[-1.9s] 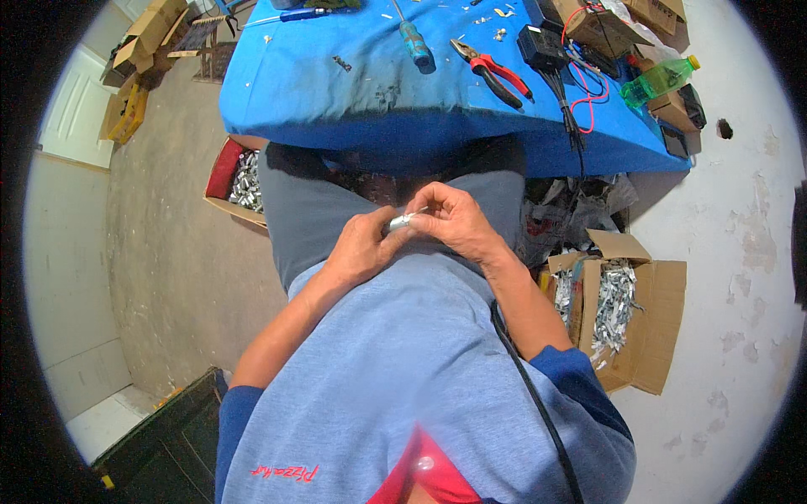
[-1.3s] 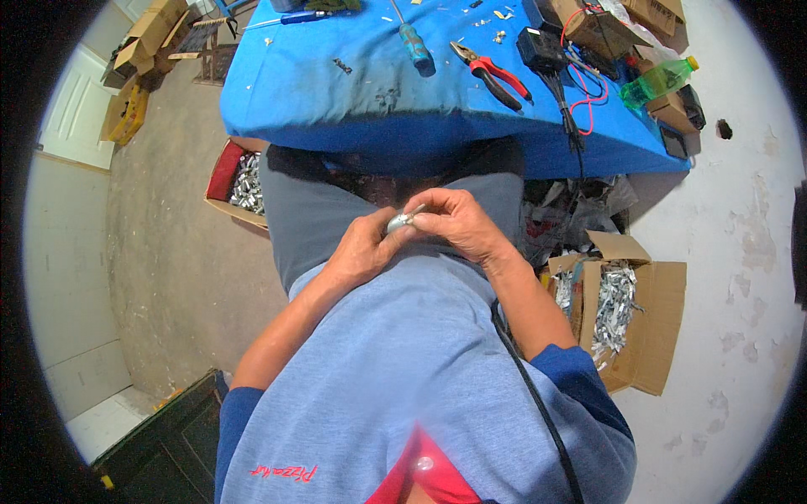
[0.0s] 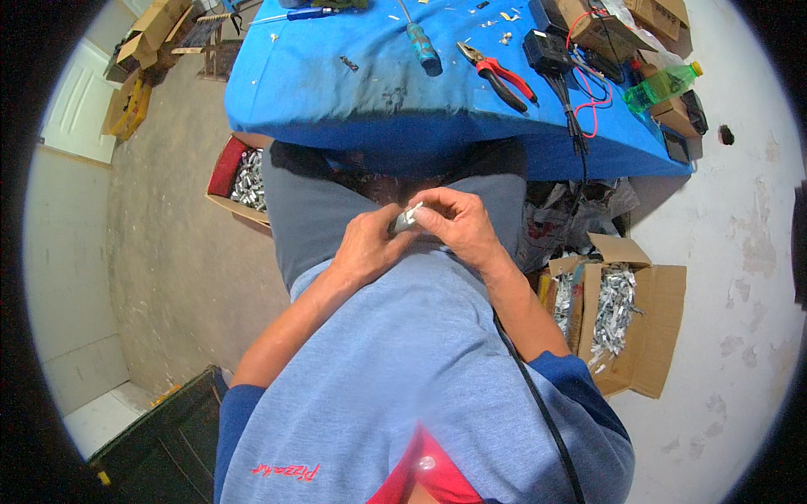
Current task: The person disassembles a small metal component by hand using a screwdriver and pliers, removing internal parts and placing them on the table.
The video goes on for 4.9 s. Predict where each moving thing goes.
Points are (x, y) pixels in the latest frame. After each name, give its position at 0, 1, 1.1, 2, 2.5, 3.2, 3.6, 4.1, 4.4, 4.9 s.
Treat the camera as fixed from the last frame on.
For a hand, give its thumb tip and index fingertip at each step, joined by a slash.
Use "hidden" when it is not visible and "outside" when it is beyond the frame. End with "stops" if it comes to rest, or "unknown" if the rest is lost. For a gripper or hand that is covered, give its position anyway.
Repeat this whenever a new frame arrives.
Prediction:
small silver metal component: (405, 219) (393, 214) (395, 214) (386, 206) (387, 206) (386, 210) (384, 222) (390, 223) stops
red and black pliers: (490, 69) (489, 70) (489, 68) (453, 212) (430, 218) (427, 223) (433, 231) (441, 232) stops
left hand: (416, 231)/(401, 225) (406, 223)/(390, 222) (406, 223)/(390, 222) (398, 216)/(381, 217) (396, 214)/(381, 215) (396, 216)/(383, 220) (394, 230)/(386, 234) (406, 230)/(392, 236) (405, 229)/(391, 232) (401, 223)/(385, 228)
right hand: (418, 212)/(412, 205) (485, 86)/(511, 76) (487, 86)/(513, 77) (469, 251)/(460, 218) (452, 247)/(457, 229) (449, 254)/(448, 238) (457, 264)/(441, 259) (458, 264)/(451, 260) (465, 265)/(464, 257) (468, 265)/(464, 227)

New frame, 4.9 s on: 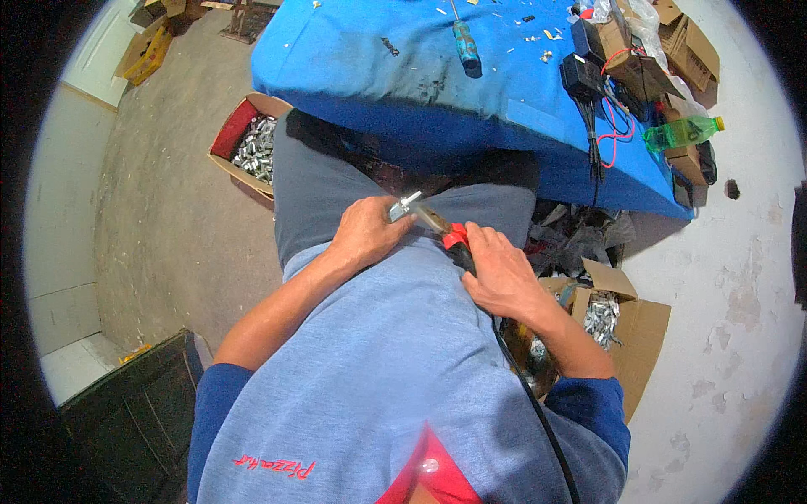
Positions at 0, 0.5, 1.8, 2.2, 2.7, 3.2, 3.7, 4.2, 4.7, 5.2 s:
small silver metal component: (400, 209) (403, 208) (402, 205) (402, 203) (414, 202) (418, 216) (421, 223) (418, 232) (409, 213) (407, 210)
red and black pliers: (454, 236) (451, 223) (449, 224) (448, 220) (453, 223) (472, 171) (455, 170) (446, 175) (473, 187) (456, 228)
left hand: (411, 217)/(393, 219) (413, 217)/(396, 218) (411, 212)/(395, 216) (411, 210)/(393, 214) (427, 210)/(403, 213) (430, 227)/(408, 228) (436, 239)/(418, 237) (440, 249)/(419, 247) (429, 222)/(408, 227) (420, 219)/(408, 217)
right hand: (472, 270)/(473, 232) (468, 256)/(477, 209) (469, 252)/(475, 212) (469, 248)/(473, 209) (469, 250)/(473, 227) (444, 200)/(446, 192) (440, 206)/(434, 193) (441, 213)/(426, 197) (470, 220)/(475, 191) (479, 243)/(478, 217)

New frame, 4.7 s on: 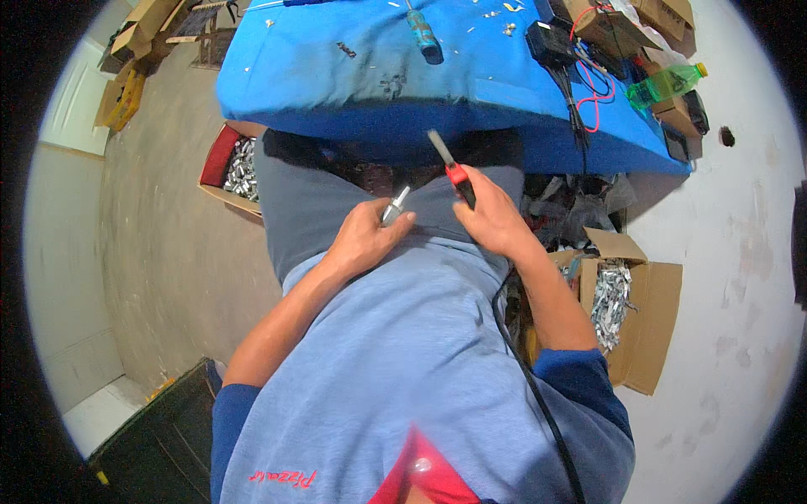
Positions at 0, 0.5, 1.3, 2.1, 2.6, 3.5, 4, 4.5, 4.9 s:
red and black pliers: (455, 174) (443, 218) (435, 208) (452, 225) (445, 214) (445, 210) (448, 207) (443, 211) (441, 211)
left hand: (414, 217)/(396, 225) (405, 215)/(395, 215) (397, 207)/(386, 209) (408, 209)/(394, 211) (404, 212)/(393, 212) (404, 212)/(395, 214) (408, 213)/(401, 214) (402, 212)/(392, 215) (403, 210)/(393, 213)
right hand: (456, 207)/(458, 177) (469, 230)/(464, 203) (457, 231)/(459, 210) (475, 251)/(465, 222) (472, 228)/(467, 205) (471, 219)/(468, 205) (473, 215)/(470, 200) (466, 218)/(467, 205) (466, 219)/(464, 207)

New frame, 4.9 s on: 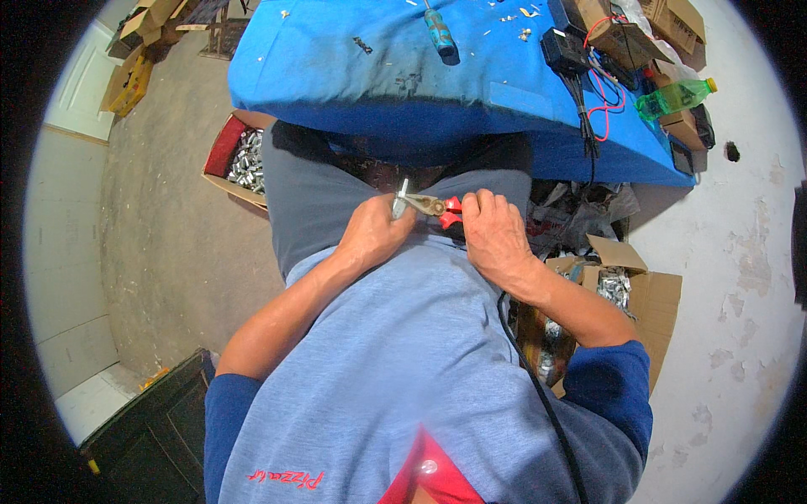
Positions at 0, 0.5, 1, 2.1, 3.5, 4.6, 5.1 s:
red and black pliers: (450, 212) (446, 224) (480, 199) (443, 220) (477, 177) (436, 166) (429, 181)
left hand: (411, 209)/(401, 211) (407, 215)/(393, 218) (423, 214)/(407, 226) (418, 209)/(412, 215) (416, 209)/(405, 223) (416, 203)/(409, 229) (411, 199)/(413, 235)
right hand: (474, 221)/(473, 209) (469, 241)/(465, 226) (477, 237)/(461, 215) (461, 249)/(458, 229) (465, 207)/(462, 184) (429, 202)/(417, 177) (416, 214)/(420, 178)

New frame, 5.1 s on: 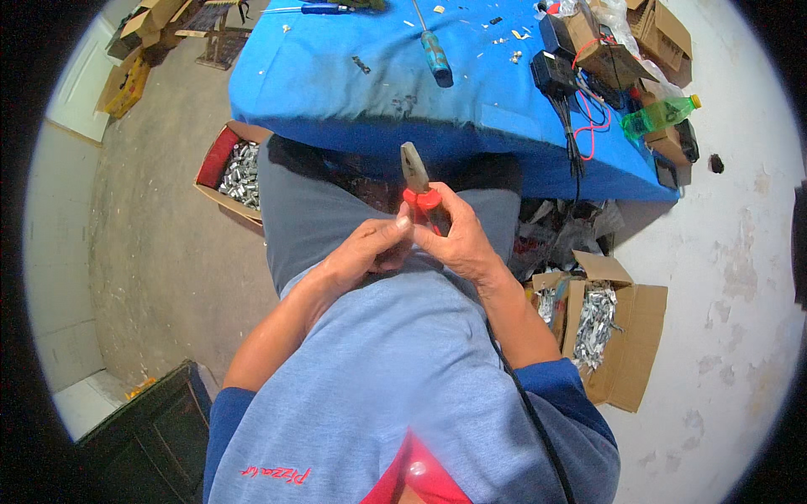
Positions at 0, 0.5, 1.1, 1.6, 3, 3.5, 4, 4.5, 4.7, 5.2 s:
small silver metal component: (398, 233) (405, 246) (384, 222) (379, 215) (388, 223) stops
red and black pliers: (422, 199) (417, 205) (451, 222) (428, 233) (431, 237) (430, 241) stops
left hand: (405, 216)/(406, 251) (430, 259)/(414, 266) (410, 225)/(396, 245) (395, 218)/(391, 227) (399, 229)/(399, 228) (401, 234)/(403, 238) (405, 236)/(400, 249) (402, 238)/(400, 247) (401, 235)/(401, 244) (402, 237)/(404, 241)
right hand: (409, 231)/(413, 196) (421, 238)/(414, 214) (454, 253)/(439, 230) (448, 265)/(446, 216) (446, 263)/(439, 225) (446, 265)/(435, 229) (451, 273)/(440, 242) (449, 273)/(442, 251) (450, 274)/(439, 244) (453, 272)/(443, 238)

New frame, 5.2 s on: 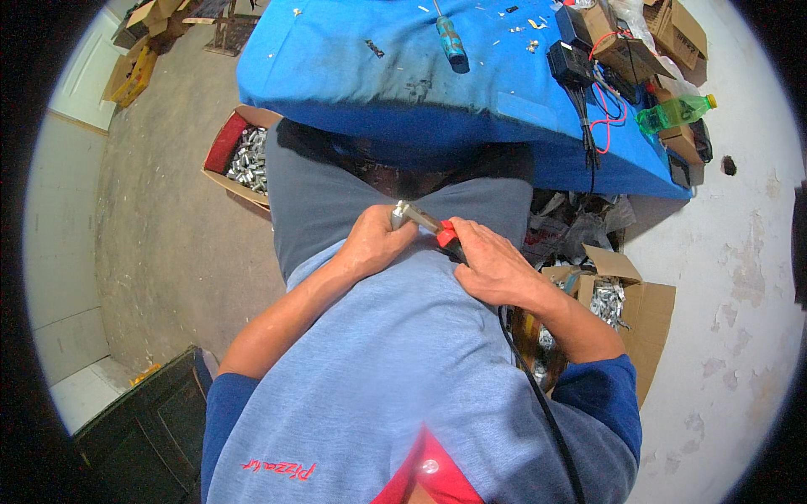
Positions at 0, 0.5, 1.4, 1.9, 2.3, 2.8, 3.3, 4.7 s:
left hand: (414, 224)/(416, 229) (411, 224)/(411, 225) (421, 222)/(405, 238) (411, 219)/(412, 227) (412, 225)/(412, 225) (411, 228)/(404, 234) stops

